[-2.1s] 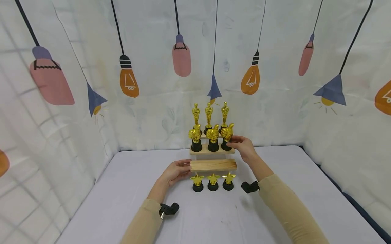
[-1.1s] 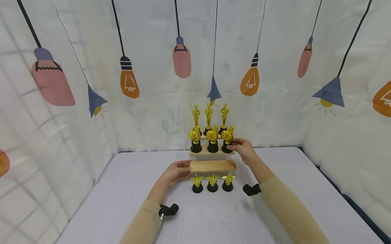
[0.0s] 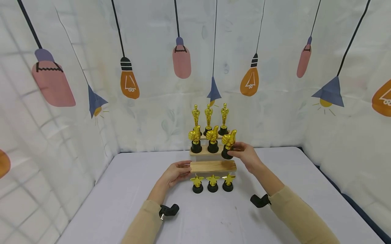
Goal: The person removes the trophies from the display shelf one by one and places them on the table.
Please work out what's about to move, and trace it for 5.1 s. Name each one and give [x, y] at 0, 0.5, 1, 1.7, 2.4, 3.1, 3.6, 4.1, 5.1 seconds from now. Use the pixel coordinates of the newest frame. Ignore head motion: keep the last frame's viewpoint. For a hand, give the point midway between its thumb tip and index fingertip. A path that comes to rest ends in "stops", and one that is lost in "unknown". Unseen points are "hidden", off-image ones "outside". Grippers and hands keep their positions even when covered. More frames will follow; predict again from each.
gold thumbs-up trophy: [228, 145] [227, 149] [225, 154] [218, 162] [210, 172] [204, 182] [202, 186] [199, 190] [196, 192]
right hand: [225, 149] [223, 154] [221, 158] [214, 167] [205, 178] [199, 187] [197, 192] [195, 195] [192, 198]

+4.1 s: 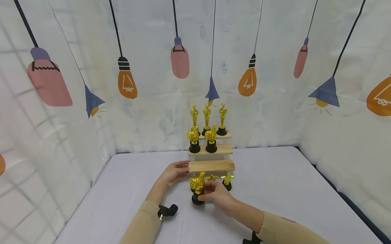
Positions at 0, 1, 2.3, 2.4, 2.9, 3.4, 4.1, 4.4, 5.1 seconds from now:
right hand: [193, 195] [191, 198] [197, 197] [198, 195] [204, 176] [209, 159] [213, 147] [212, 145] [209, 142]

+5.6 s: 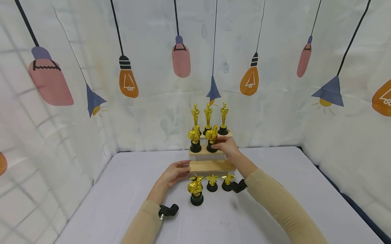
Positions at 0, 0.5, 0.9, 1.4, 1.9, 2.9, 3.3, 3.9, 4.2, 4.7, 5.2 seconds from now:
gold thumbs-up trophy: [211, 139] [211, 140] [211, 141] [212, 143] [212, 145] [215, 156] [217, 162] [218, 171] [218, 176] [216, 183] [216, 189]
right hand: [208, 143] [207, 143] [206, 144] [207, 147] [208, 150] [210, 162] [213, 167] [213, 177] [213, 181] [212, 190] [212, 195]

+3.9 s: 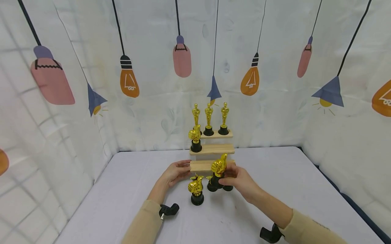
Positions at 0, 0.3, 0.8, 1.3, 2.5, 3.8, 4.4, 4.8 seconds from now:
gold thumbs-up trophy: [219, 171] [218, 176] [217, 183] [216, 188] [213, 191] stops
right hand: [214, 177] [214, 181] [212, 190] [213, 195] [212, 197] [222, 173] [216, 160] [210, 155]

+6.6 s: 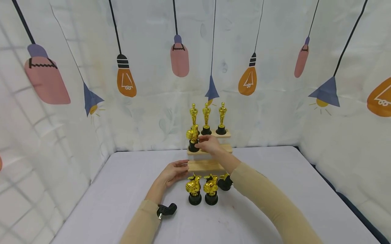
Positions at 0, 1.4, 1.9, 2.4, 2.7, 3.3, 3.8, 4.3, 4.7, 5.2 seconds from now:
gold thumbs-up trophy: [193, 139] [195, 139] [200, 139] [207, 140] [211, 143] [219, 148] [225, 154] [229, 163] [231, 169] [232, 178]
right hand: [190, 142] [191, 143] [196, 143] [202, 144] [206, 146] [214, 154] [220, 161] [224, 170] [226, 176] [228, 184]

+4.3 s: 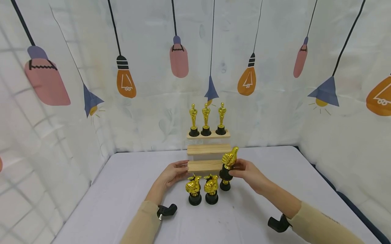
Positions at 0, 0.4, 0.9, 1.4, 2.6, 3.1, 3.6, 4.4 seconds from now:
gold thumbs-up trophy: [229, 163] [230, 170] [231, 178] [230, 185] [227, 189] stops
right hand: [224, 170] [226, 176] [227, 185] [226, 192] [230, 187] [233, 165] [229, 144] [223, 128]

